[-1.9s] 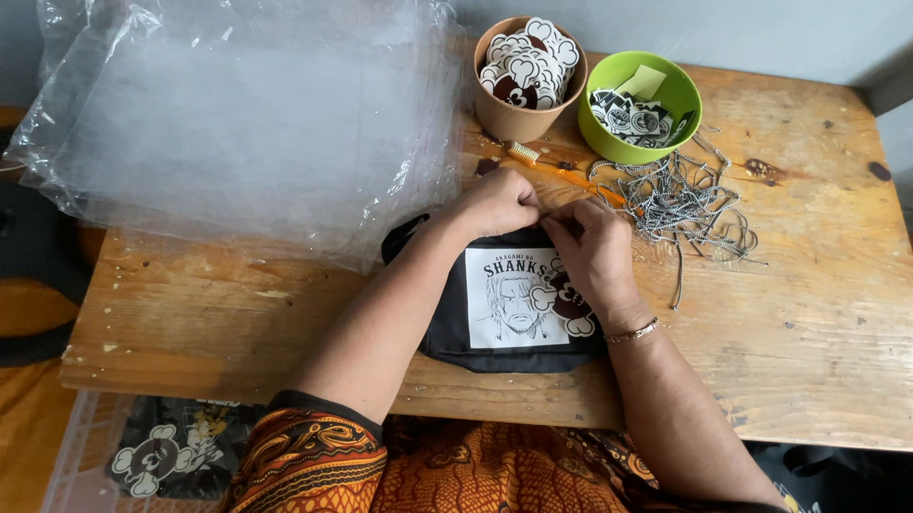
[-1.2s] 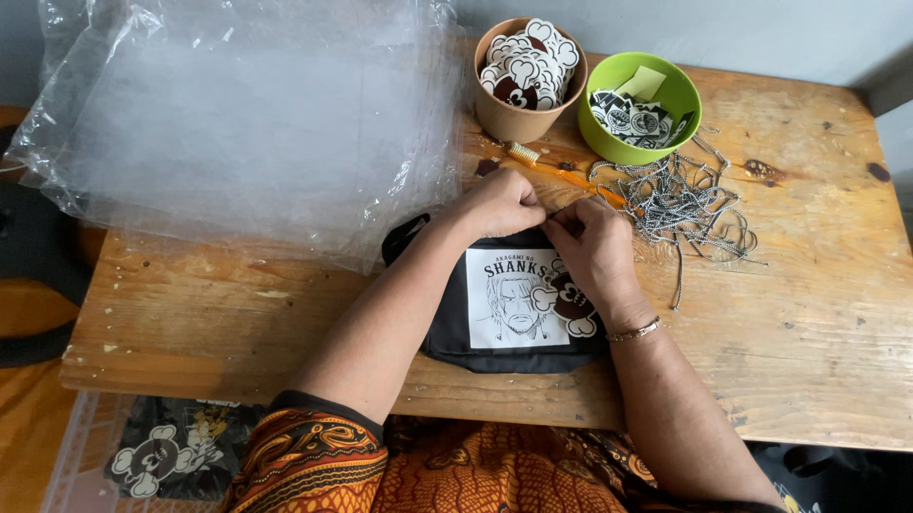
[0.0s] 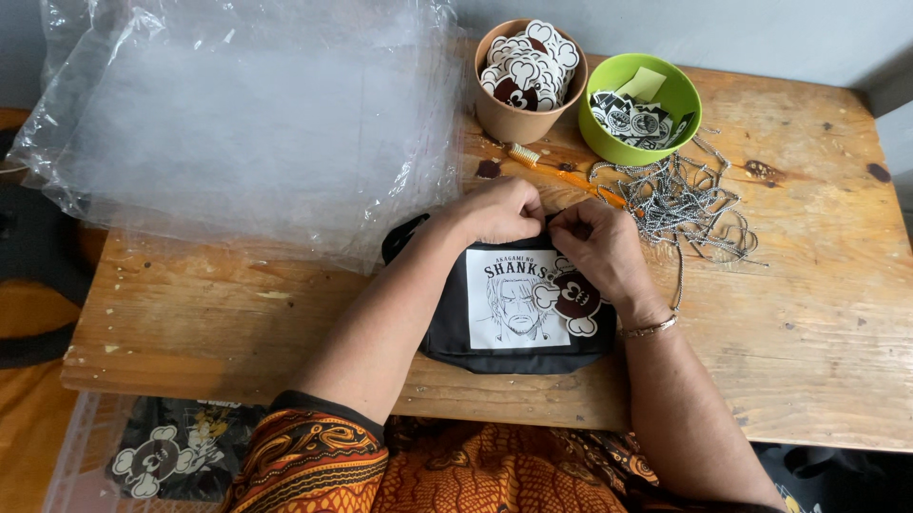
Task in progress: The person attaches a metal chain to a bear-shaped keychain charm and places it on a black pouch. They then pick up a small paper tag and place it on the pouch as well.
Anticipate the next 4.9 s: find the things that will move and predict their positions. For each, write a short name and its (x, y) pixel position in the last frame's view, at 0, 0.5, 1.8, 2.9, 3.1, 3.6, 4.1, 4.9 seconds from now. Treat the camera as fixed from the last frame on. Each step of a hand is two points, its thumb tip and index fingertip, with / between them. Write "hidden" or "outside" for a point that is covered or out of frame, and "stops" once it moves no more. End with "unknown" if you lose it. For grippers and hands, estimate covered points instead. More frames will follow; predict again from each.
left hand: (536, 229)/(542, 232) (548, 216)/(549, 217) (557, 220)/(562, 213) (572, 224)/(552, 223) (569, 222)/(558, 201) (571, 228)/(552, 228) (566, 212)/(564, 218) (564, 218)/(566, 208)
right hand: (554, 235)/(555, 229) (556, 229)/(558, 221) (569, 230)/(567, 226) (587, 216)/(581, 222) (589, 213)/(581, 220) (589, 213)/(582, 220) (584, 218)/(576, 223) (582, 228)/(573, 226)

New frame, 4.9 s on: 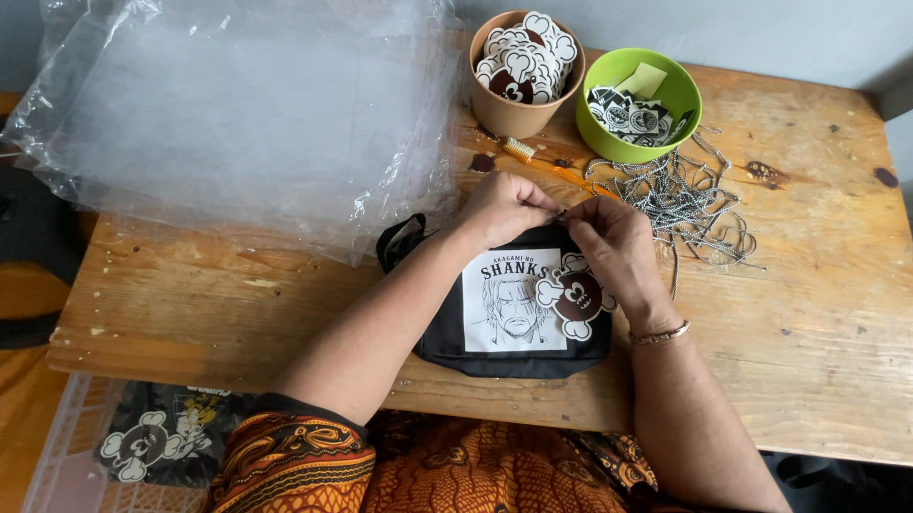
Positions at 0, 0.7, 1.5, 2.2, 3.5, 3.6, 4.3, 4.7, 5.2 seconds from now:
brown skull-and-crossbones charm: (576, 296) (576, 296) (575, 298) (574, 299) (569, 301) (569, 302) (558, 279) (563, 289) (568, 290)
metal ball chain: (561, 217) (559, 215) (551, 217) (550, 216) (544, 222) (545, 228) (575, 205) (585, 215) (586, 218)
left hand: (556, 214)/(559, 204) (552, 216)/(560, 201) (553, 213)/(559, 205) (552, 213)/(559, 200) (531, 202)/(532, 218) (535, 195)/(534, 212) (557, 234)/(571, 218) (574, 244)/(569, 256) (581, 240)/(571, 253)
right hand: (574, 224)/(565, 222) (566, 224)/(563, 228) (555, 222)/(557, 223) (555, 216)/(556, 219) (551, 217)/(549, 219) (553, 215)/(549, 217) (559, 210)/(560, 221) (635, 190)/(594, 177) (606, 186)/(605, 172)

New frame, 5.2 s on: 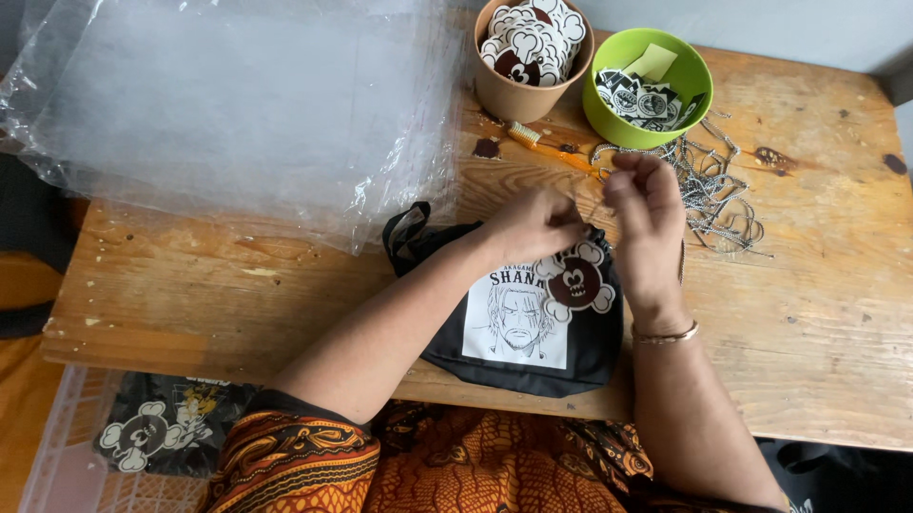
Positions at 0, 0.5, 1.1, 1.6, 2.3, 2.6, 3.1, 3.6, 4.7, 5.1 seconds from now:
brown skull-and-crossbones charm: (573, 281) (572, 264) (569, 263) (560, 256) (553, 259) (552, 250) (554, 253) (561, 252) stops
metal ball chain: (593, 208) (559, 188) (569, 187) (578, 175) (585, 190) (576, 199) (571, 205) (567, 202) (574, 210) (575, 202)
left hand: (587, 230)/(576, 243) (561, 202)/(560, 209) (578, 197)/(573, 203) (578, 161)/(580, 183) (589, 189)/(594, 189) (572, 196)/(570, 200) (570, 190)/(570, 201) (571, 194)/(575, 184) (574, 214)/(567, 208) (568, 206)/(572, 218)
right hand: (616, 175)/(614, 160) (565, 274)/(566, 230) (566, 215)/(565, 206) (576, 201)/(569, 206) (556, 201)/(551, 223) (578, 199)/(573, 217) (583, 204)/(581, 201) (577, 205)/(574, 202) (586, 207)/(587, 206) (587, 203)/(588, 207)

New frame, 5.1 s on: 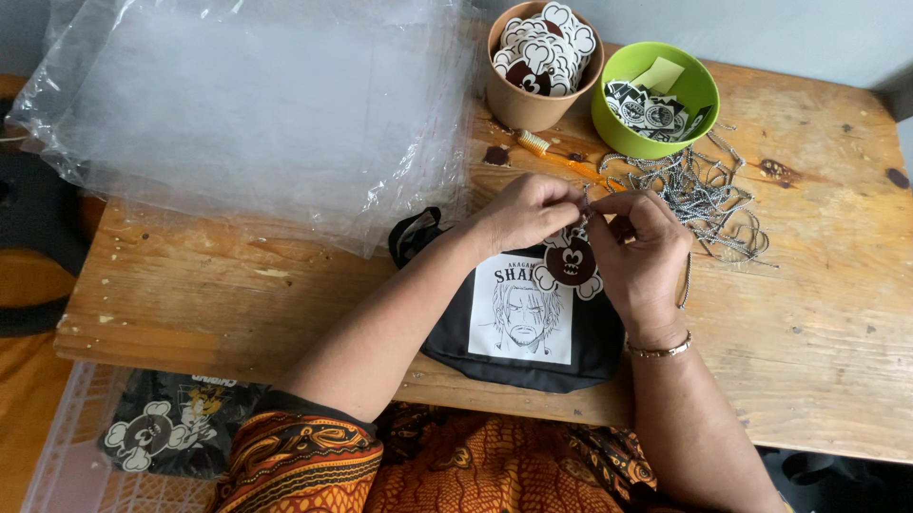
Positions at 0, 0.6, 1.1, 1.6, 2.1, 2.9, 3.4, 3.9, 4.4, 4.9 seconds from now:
metal ball chain: (585, 208) (564, 206) (587, 202) (584, 202) (575, 213) (577, 216) (575, 217) (574, 213) (558, 208) hidden
left hand: (578, 212)/(581, 224) (556, 180)/(556, 194) (589, 198)/(594, 200) (581, 201)/(582, 210) (576, 196)/(584, 194) (570, 205)/(590, 204) (576, 210)/(582, 217) (568, 197)/(568, 213) (561, 180)/(548, 195) (574, 266)/(572, 230)
right hand: (597, 210)/(598, 213) (554, 238)/(556, 237) (582, 216)/(577, 226) (588, 206)/(579, 230) (582, 222)/(579, 218) (593, 218)/(591, 211) (587, 219)/(589, 212) (572, 230)/(588, 230) (556, 286)/(566, 281) (585, 229)/(606, 230)

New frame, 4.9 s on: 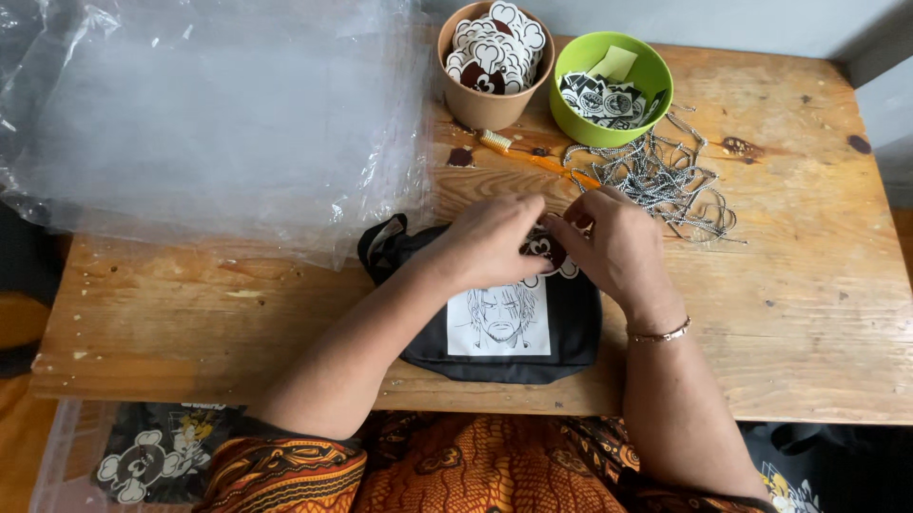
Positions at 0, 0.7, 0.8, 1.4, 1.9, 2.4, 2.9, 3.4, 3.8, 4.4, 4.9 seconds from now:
black pouch with white portrait print: (494, 302) (490, 300) (498, 297) (523, 272) (528, 272) (524, 268) (520, 271) stops
brown skull-and-crossbones charm: (548, 251) (541, 243) (547, 240) (559, 217) (560, 220) (559, 238) (568, 235) (564, 242) (558, 225) stops
left hand: (541, 259)/(537, 223) (520, 346)/(522, 262) (534, 344)/(527, 256) (557, 308)/(520, 214) (564, 306)/(519, 215) (561, 306)/(521, 214) (572, 323)/(526, 224) (552, 324)/(522, 222) stops
right hand: (551, 222)/(573, 220) (554, 232)/(566, 214) (559, 224)/(572, 206) (537, 238)/(541, 219) (542, 237)/(558, 192) (549, 256)/(565, 237) (599, 213)/(595, 191) (552, 263)/(549, 224) (603, 186)/(602, 185) (586, 93)/(584, 62) (614, 75)/(618, 63)

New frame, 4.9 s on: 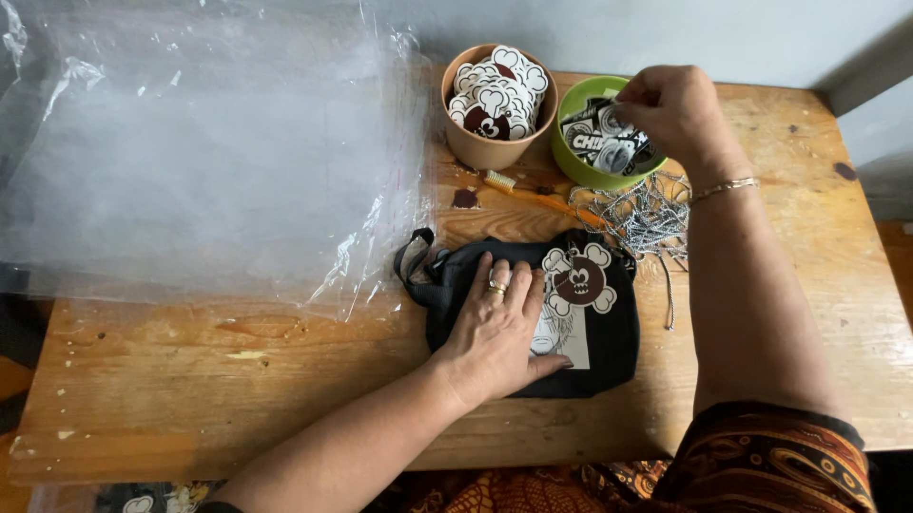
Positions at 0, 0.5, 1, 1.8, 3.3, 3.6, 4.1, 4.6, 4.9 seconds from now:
small paper tag with round logo: hidden hidden (632, 119) (542, 271) (541, 344) (543, 362) (539, 361) (535, 351) (529, 349)
left hand: (569, 364)/(538, 270) (570, 364)/(538, 274) (572, 361)/(540, 269) (535, 272)/(532, 279) (531, 399)/(527, 248) (535, 380)/(522, 253) (532, 377)/(523, 252) (528, 376)/(515, 249) (530, 375)/(515, 254)
right hand: (615, 116)/(618, 105) (590, 156)/(593, 138) (628, 115)/(629, 108) (568, 266)/(551, 259) (540, 321)/(531, 326) (538, 352)/(526, 339) (538, 366)/(535, 327) (541, 365)/(533, 313) (534, 371)/(529, 316)

